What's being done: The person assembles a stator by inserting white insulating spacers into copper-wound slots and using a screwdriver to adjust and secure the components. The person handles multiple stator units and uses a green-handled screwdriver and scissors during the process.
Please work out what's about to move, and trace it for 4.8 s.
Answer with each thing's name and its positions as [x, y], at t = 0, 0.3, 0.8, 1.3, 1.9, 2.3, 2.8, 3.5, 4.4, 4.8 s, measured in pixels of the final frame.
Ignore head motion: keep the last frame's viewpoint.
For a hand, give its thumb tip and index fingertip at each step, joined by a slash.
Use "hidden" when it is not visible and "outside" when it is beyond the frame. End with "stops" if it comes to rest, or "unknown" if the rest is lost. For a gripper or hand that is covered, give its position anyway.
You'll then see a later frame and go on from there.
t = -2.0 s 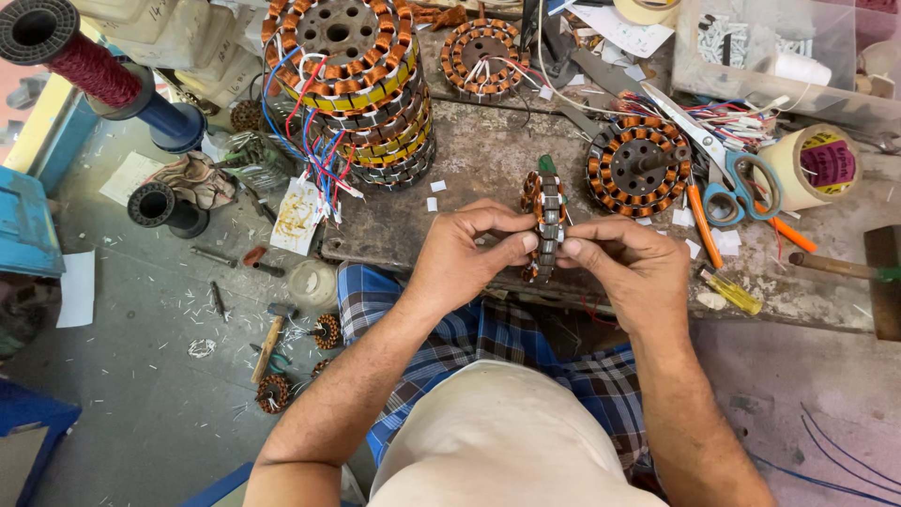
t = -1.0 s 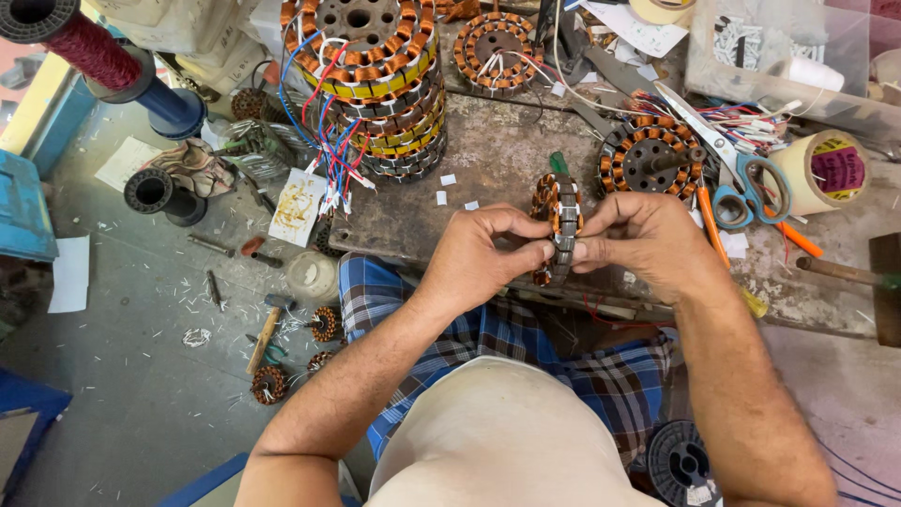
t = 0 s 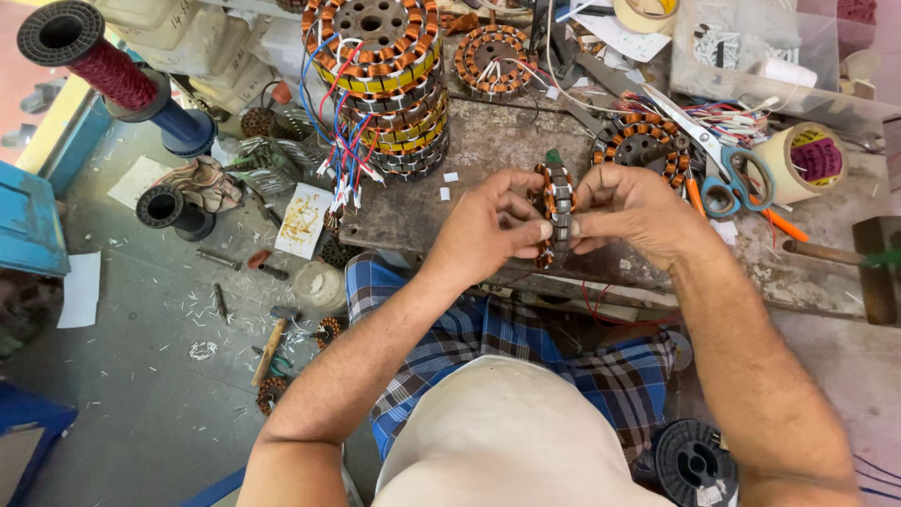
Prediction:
copper-wound stator with shaft: [555, 215] [553, 204] [563, 219] [578, 225] stops
green-handled screwdriver: [553, 159] [553, 159] [559, 168] [723, 176] outside [725, 234] [721, 228] [704, 255] [713, 222] [729, 210]
left hand: [553, 229]/[547, 178] [554, 238]/[566, 168] [568, 249]/[575, 193] [578, 238]/[588, 197] [584, 234]/[575, 205] [583, 236]/[572, 208] [581, 236]/[570, 209] stops
right hand: [574, 225]/[577, 207] [606, 209]/[611, 196] [587, 219]/[585, 182] [665, 218]/[703, 174] [823, 235]/[846, 230] [650, 240]/[699, 218] [645, 237]/[692, 211] [630, 251]/[673, 244] [634, 227]/[676, 220] [646, 219]/[693, 191]

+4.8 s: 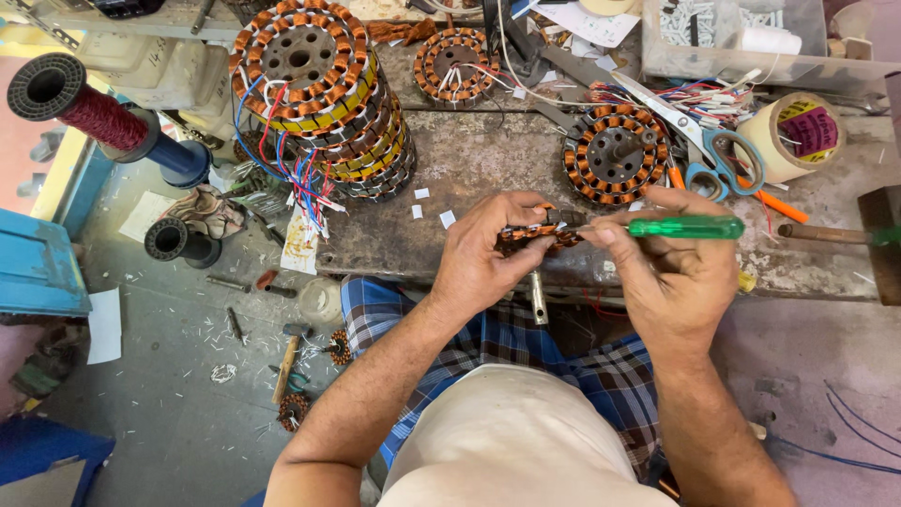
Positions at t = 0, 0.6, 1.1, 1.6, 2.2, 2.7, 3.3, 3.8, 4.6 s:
green-handled screwdriver: [667, 227] [669, 227] [659, 223] [667, 226] [662, 256] [668, 257] [663, 257] [652, 224] [664, 195]
right hand: [610, 227]/[654, 194] [615, 226]/[658, 200] [603, 230]/[640, 204] [613, 227]/[651, 205] [609, 240]/[646, 236] [614, 242]/[657, 232] [611, 243]/[653, 235] [601, 230]/[647, 199] [613, 204]/[656, 163]

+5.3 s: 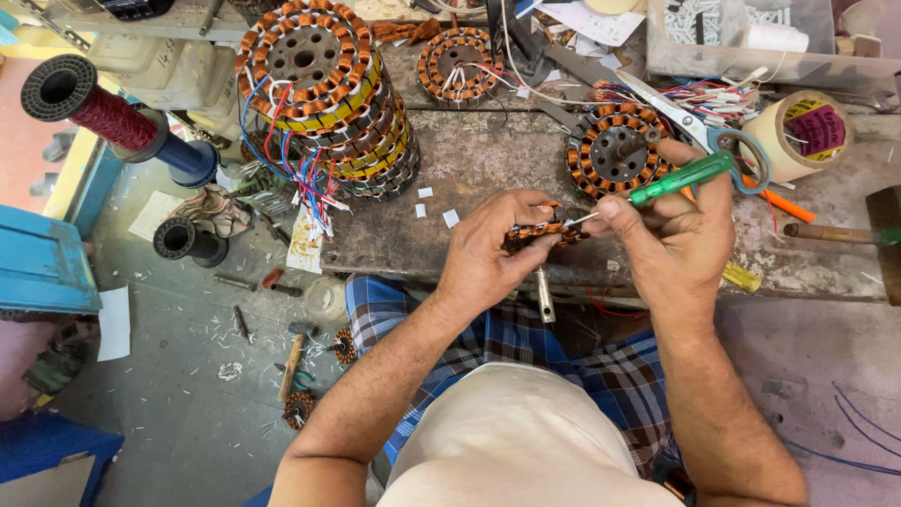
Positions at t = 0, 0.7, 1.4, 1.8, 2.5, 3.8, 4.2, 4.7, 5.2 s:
copper-wound stator with shaft: [545, 232] [540, 232] [521, 227] [518, 224] [518, 225] [507, 231] [500, 233] [498, 243] [486, 244]
green-handled screwdriver: [667, 184] [671, 209] [645, 230] [639, 224] [615, 201] [646, 230] [637, 259] [583, 286] [561, 252]
left hand: [554, 239]/[537, 219] [552, 239]/[530, 220] [530, 235]/[507, 205] [528, 234]/[504, 204] [526, 235]/[506, 204] [506, 240]/[479, 207] [487, 243]/[489, 205] [474, 241]/[493, 205] [466, 251]/[484, 212]
right hand: [610, 198]/[662, 148] [616, 213]/[669, 186] [592, 227]/[641, 191] [585, 222]/[631, 186] [562, 214]/[596, 173] [594, 229]/[621, 213] [597, 221]/[597, 208] [529, 264]/[538, 247] [510, 243]/[512, 229]

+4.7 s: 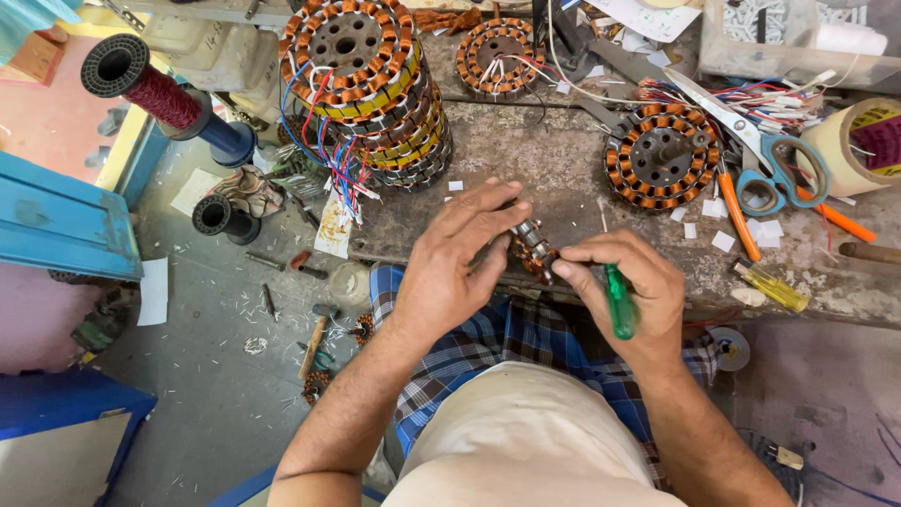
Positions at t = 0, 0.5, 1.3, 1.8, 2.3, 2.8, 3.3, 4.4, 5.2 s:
green-handled screwdriver: [618, 297] [595, 259] [640, 265] [770, 262] [658, 247] [640, 240] [639, 233] [642, 217] [649, 273]
left hand: [505, 243]/[527, 207] [495, 252]/[516, 214] [503, 252]/[530, 217] [526, 301]/[503, 243] [526, 304]/[507, 256] [527, 306]/[516, 254] [531, 301]/[510, 252] [533, 299]/[514, 253] [511, 265]/[510, 253]
right hand: [560, 269]/[571, 253] [542, 246]/[545, 232] [600, 232]/[606, 231] [704, 245]/[717, 221] [584, 245]/[608, 222] [568, 241]/[593, 221] [565, 237]/[590, 226] [567, 232]/[598, 214] [572, 267]/[621, 232]

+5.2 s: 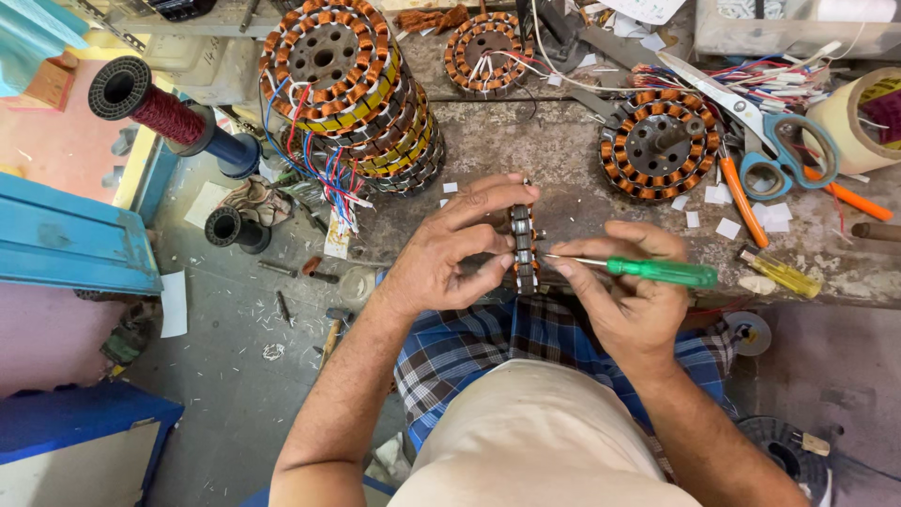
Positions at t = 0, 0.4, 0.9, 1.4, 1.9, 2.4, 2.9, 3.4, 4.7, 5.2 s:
copper-wound stator with shaft: [524, 248] [524, 254] [521, 252] [521, 251] [519, 249] [520, 249] [515, 233] [503, 237] [506, 244] [515, 256]
green-handled screwdriver: [643, 269] [635, 262] [646, 274] [634, 286] [609, 228] [600, 209] stops
small white insulating spacer: [693, 218] [693, 218] [693, 218] [693, 218] [693, 218] [685, 224] [633, 245] [572, 262] [571, 255] [532, 260]
left hand: [504, 265]/[503, 253] [505, 269]/[501, 259] [504, 266]/[499, 255] [503, 268]/[499, 255] [503, 264]/[496, 252] [503, 263]/[498, 251] [544, 275]/[527, 257] [547, 272]/[570, 250] [529, 222]/[535, 189] [501, 228]/[498, 169]
right hand: [568, 264]/[616, 227] [555, 260]/[590, 247] [566, 268]/[605, 258] [558, 267]/[590, 262] [613, 272]/[625, 264] [675, 232]/[697, 224] [650, 251]/[639, 254] [588, 264]/[582, 273] [580, 267]/[588, 251] [541, 273]/[548, 256]

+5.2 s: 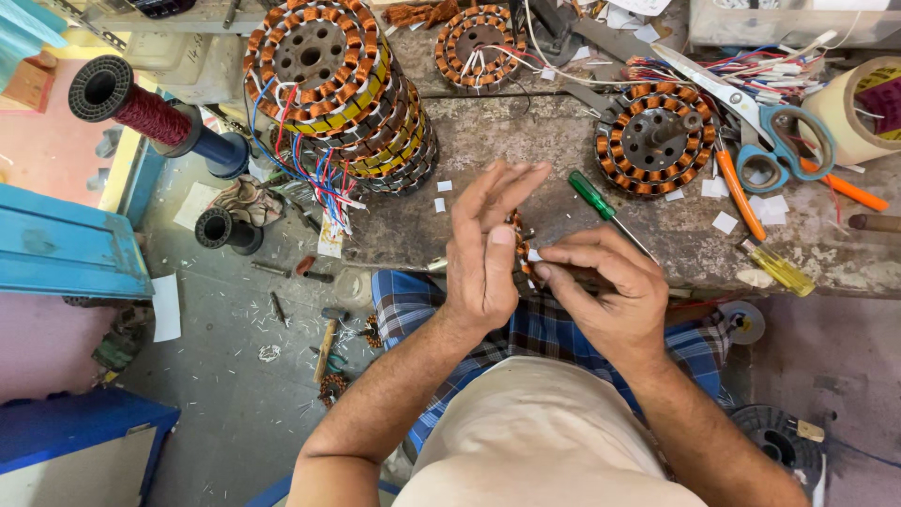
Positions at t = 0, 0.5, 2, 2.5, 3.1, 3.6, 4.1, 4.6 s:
left hand: [502, 223]/[497, 163] [516, 255]/[533, 171] [509, 253]/[545, 199] [509, 253]/[542, 202] [510, 254]/[542, 200] [508, 273]/[543, 205] stops

